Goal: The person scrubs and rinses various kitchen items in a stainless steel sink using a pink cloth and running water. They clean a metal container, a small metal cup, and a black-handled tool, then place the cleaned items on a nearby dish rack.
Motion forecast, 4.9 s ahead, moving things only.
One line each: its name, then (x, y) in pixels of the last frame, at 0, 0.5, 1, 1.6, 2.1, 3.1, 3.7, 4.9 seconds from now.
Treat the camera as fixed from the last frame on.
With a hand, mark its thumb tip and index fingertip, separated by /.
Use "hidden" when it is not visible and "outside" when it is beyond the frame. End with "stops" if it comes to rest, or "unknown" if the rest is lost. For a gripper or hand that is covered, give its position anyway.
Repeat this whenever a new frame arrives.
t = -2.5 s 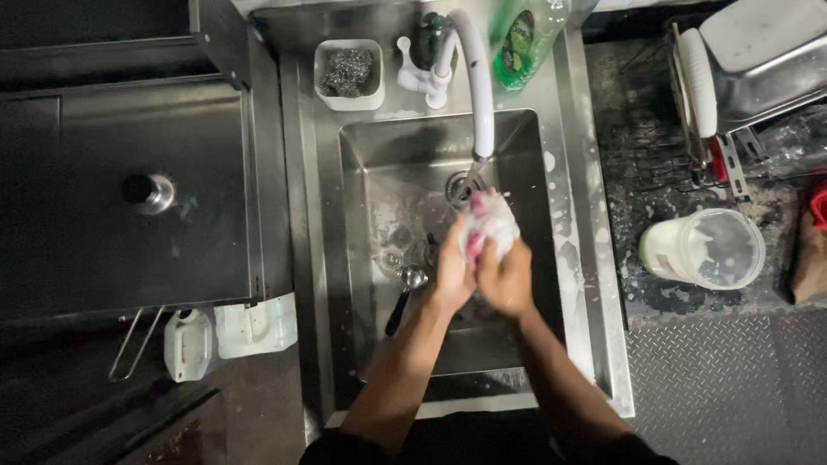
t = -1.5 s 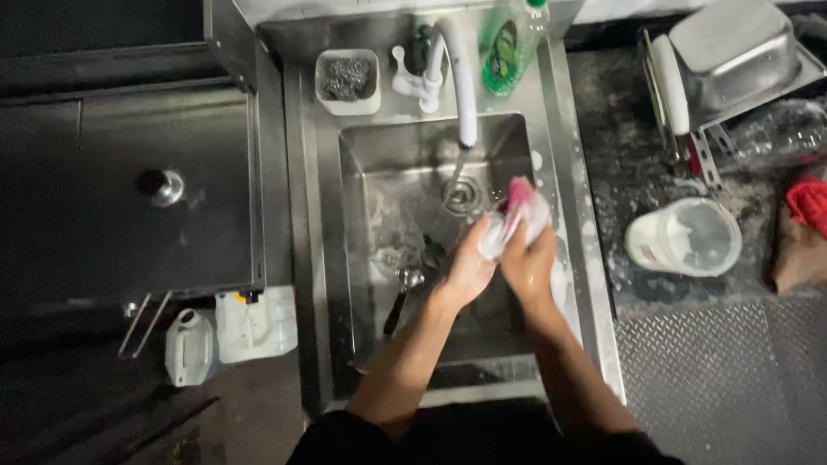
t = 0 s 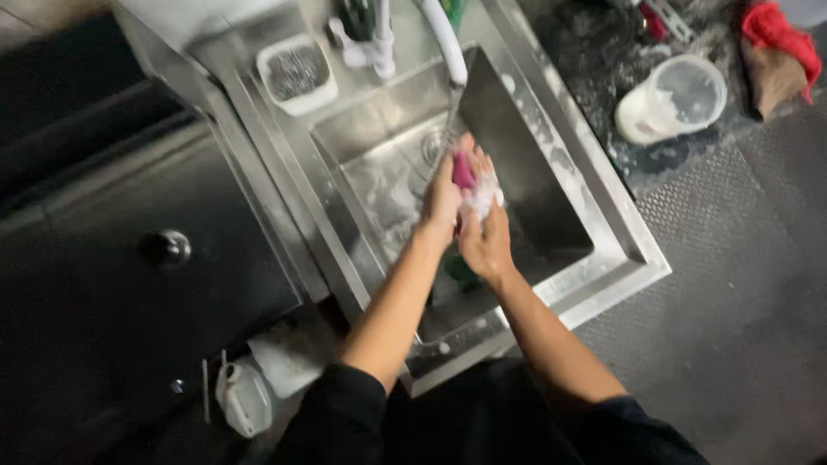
pink sponge cloth: (467, 178) (485, 139) (455, 170) (459, 176) (460, 185) (458, 196) (703, 92) (691, 103)
small metal filter basket cup: hidden (471, 162) hidden hidden hidden hidden (461, 134) (433, 122)
left hand: (449, 158)/(472, 145) (451, 130)/(480, 135) (436, 130)/(454, 141) (450, 152)/(465, 155) (438, 156)/(454, 158) (439, 177)/(458, 170) (436, 114)/(455, 118) (419, 114)/(441, 101)
right hand: (476, 198)/(480, 159) (491, 148)/(488, 122) (463, 185)/(457, 162) (456, 192)/(452, 176) (461, 193)/(451, 173) (461, 212)/(461, 178) (719, 87)/(733, 79) (421, 113)/(432, 121)

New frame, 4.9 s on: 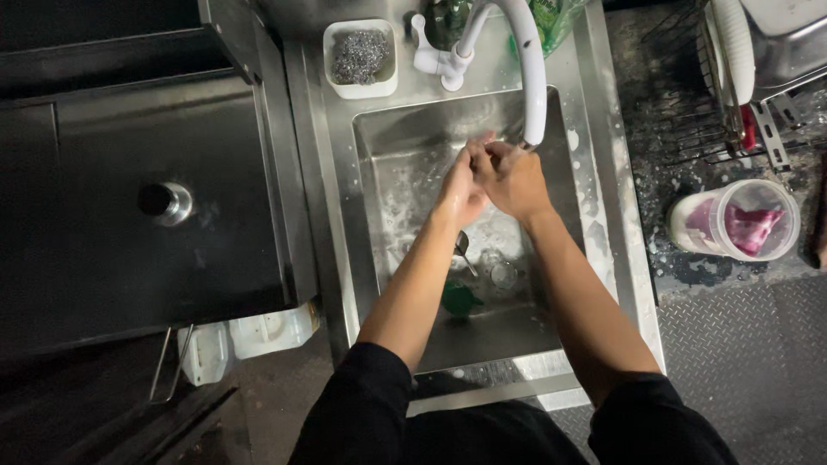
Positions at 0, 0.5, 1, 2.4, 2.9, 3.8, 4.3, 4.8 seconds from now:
small metal filter basket cup: (481, 158) (468, 154) (478, 177) (531, 198) (518, 161) (522, 159) (494, 166) (484, 186)
metal spoon: hidden hidden hidden (527, 160) (483, 154) (489, 203) (493, 232) (817, 252)
left hand: (468, 142)/(496, 135) (451, 134)/(479, 127) (437, 234)/(442, 244) (495, 159)/(513, 177) (484, 148)/(502, 145) (503, 140)/(518, 144) (487, 146)/(496, 150) (462, 160)/(495, 175)
right hand: (472, 150)/(481, 159) (463, 159)/(467, 160) (483, 149)/(476, 152) (537, 167)/(533, 169) (506, 146)/(502, 150) (516, 159)/(529, 135) (506, 229)/(497, 233) (815, 294)/(801, 285)

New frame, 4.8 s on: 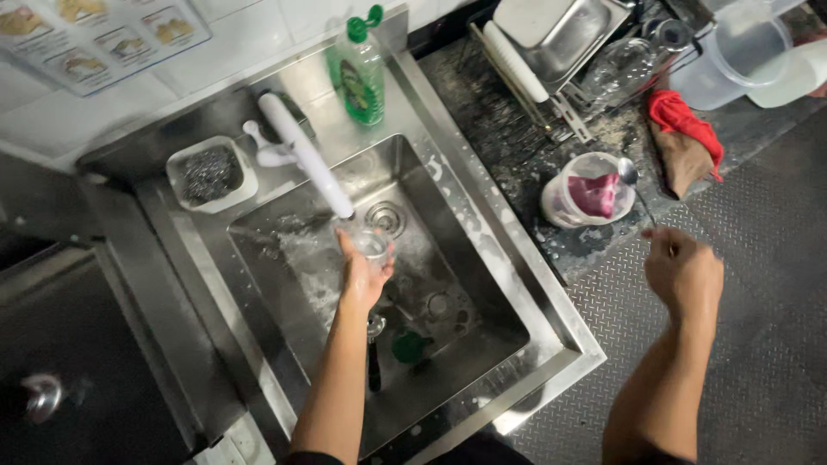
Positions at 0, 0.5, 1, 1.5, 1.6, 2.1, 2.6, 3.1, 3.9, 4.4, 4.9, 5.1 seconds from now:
small metal filter basket cup: (372, 244) (440, 223) (515, 194) (488, 208) (487, 211) (426, 229) (384, 239) (360, 226) (369, 222) (380, 226) (381, 221) (386, 218)
black-handled portafilter: (373, 346) hidden hidden hidden hidden hidden hidden (385, 326) (394, 320) (356, 264) (361, 256) (358, 274)
left hand: (340, 231)/(379, 229) (423, 206)/(441, 206) (500, 175)/(518, 188) (475, 190)/(493, 203) (474, 193)/(491, 205) (406, 216)/(429, 215) (374, 224)/(385, 226) (372, 311)/(366, 322) (394, 315)/(393, 321) (382, 252)/(370, 257) (386, 240)/(365, 230) (345, 227)/(373, 233)
right hand: (652, 231)/(642, 227) (616, 133)/(611, 132) (583, 131)/(587, 134) (581, 149)/(571, 145) (590, 147)/(577, 140) (687, 143)/(685, 163) (382, 226)/(381, 222) (344, 224)/(342, 211) (357, 204)/(352, 211) (371, 215)/(361, 218) (367, 203)/(357, 214) (365, 204)/(358, 211)

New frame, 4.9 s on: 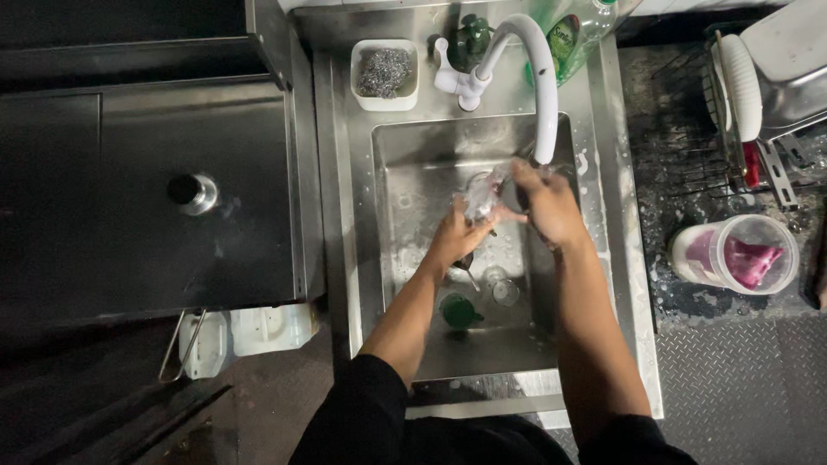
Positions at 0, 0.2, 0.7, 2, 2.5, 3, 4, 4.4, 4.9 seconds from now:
small metal filter basket cup: (517, 194) (522, 193) (511, 194) (506, 185) (509, 195) (551, 194) (538, 175) (565, 189) (560, 225)
black-handled portafilter: (470, 216) (460, 230) (455, 206) (472, 236) (474, 225) (475, 219) (485, 217) (487, 201) (483, 219)
left hand: (495, 213)/(476, 195) (465, 183)/(481, 202) (428, 157)/(469, 172) (500, 221)/(473, 198) (506, 218)/(466, 189) (495, 175)/(503, 181) (522, 212)/(472, 183) (524, 204)/(499, 162) (511, 195)/(504, 199)
right hand: (516, 170)/(497, 176) (513, 171)/(497, 174) (505, 180)/(490, 183) (491, 185)/(485, 186) (504, 173)/(495, 178) (569, 160)/(540, 167) (518, 168)/(517, 154) (591, 167)/(556, 163) (582, 205)/(553, 199)

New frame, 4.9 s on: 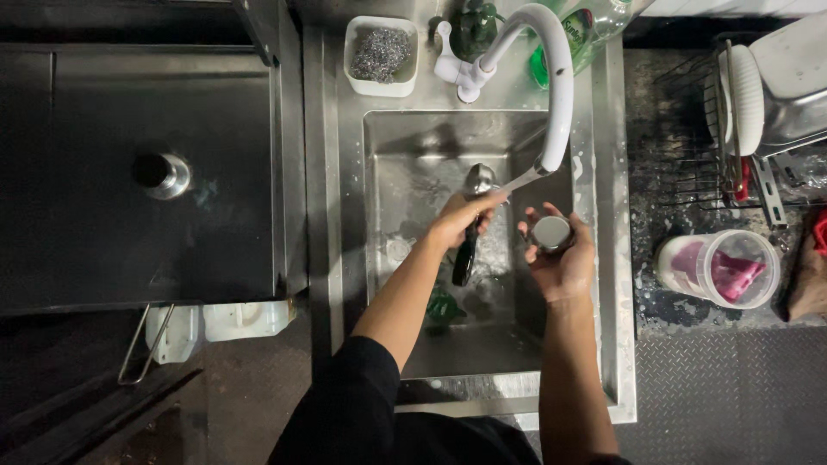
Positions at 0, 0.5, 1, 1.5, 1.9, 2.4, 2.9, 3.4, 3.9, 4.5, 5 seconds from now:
small metal filter basket cup: (552, 234) (545, 206) (566, 211) (551, 207) (487, 193) (545, 235) (524, 293) (499, 302) (488, 305) (468, 315) (458, 323)
black-handled portafilter: (473, 220) (474, 214) (452, 149) (448, 183) (463, 226) (461, 233) (471, 212) (447, 266) (415, 301) (436, 338) (430, 349)
left hand: (504, 198)/(496, 200) (479, 168)/(495, 167) (430, 111)/(442, 96) (420, 150)/(433, 171) (482, 193)/(462, 184) (502, 221)/(495, 183) (499, 210)/(479, 191) (467, 263)/(452, 244) (469, 304)/(444, 251) (457, 320)/(465, 299) (448, 336)/(459, 312)
right hand: (576, 216)/(547, 206) (578, 188)/(544, 177) (597, 195)/(570, 183) (579, 189)/(552, 178) (502, 164)/(481, 164) (565, 222)/(540, 210) (544, 282)/(521, 271) (496, 288)/(502, 281) (468, 307)/(497, 278) (471, 335)/(490, 288) (489, 318)/(466, 314)

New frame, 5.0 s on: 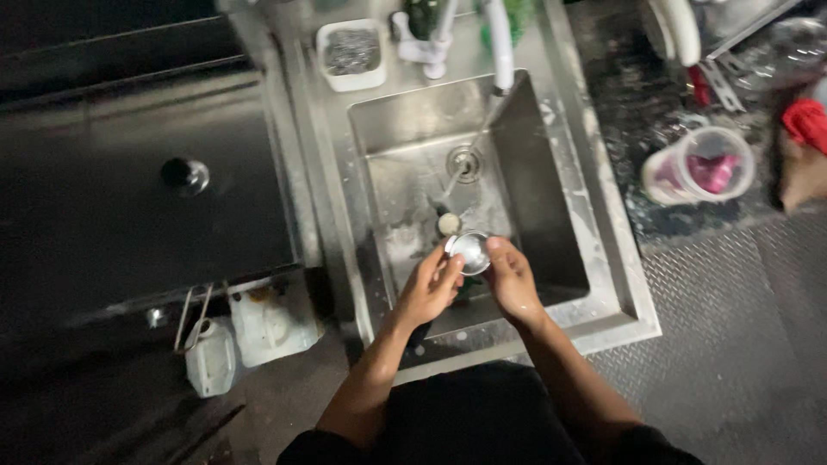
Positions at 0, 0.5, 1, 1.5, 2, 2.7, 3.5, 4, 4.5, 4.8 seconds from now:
pink sponge cloth: (712, 172) (712, 172) (712, 172) (712, 172) (712, 172) (712, 172) (712, 172) (712, 172) (723, 190) hidden
small metal filter basket cup: (469, 252) (472, 242) (528, 242) (769, 248) outside outside hidden hidden hidden hidden
black-handled portafilter: (450, 280) (471, 270) (532, 272) (771, 280) outside outside hidden hidden hidden hidden
slim metal spoon: hidden hidden hidden hidden hidden hidden hidden hidden (461, 248) (468, 214)
left hand: (462, 260)/(468, 241) (482, 274)/(457, 226) (489, 330)/(465, 268) (569, 301)/(560, 278) (764, 292)/(743, 284) (796, 261)/(775, 250) (539, 249)/(535, 252) (468, 245)/(470, 250) (469, 266)/(473, 267) (474, 242)/(477, 251)
right hand: (496, 241)/(475, 245) (464, 289)/(458, 286) (526, 295)/(534, 293) (759, 293)/(771, 287) outside outside (642, 237)/(647, 238) (602, 224)/(599, 220) (701, 176)/(711, 175) (684, 183)/(695, 181)

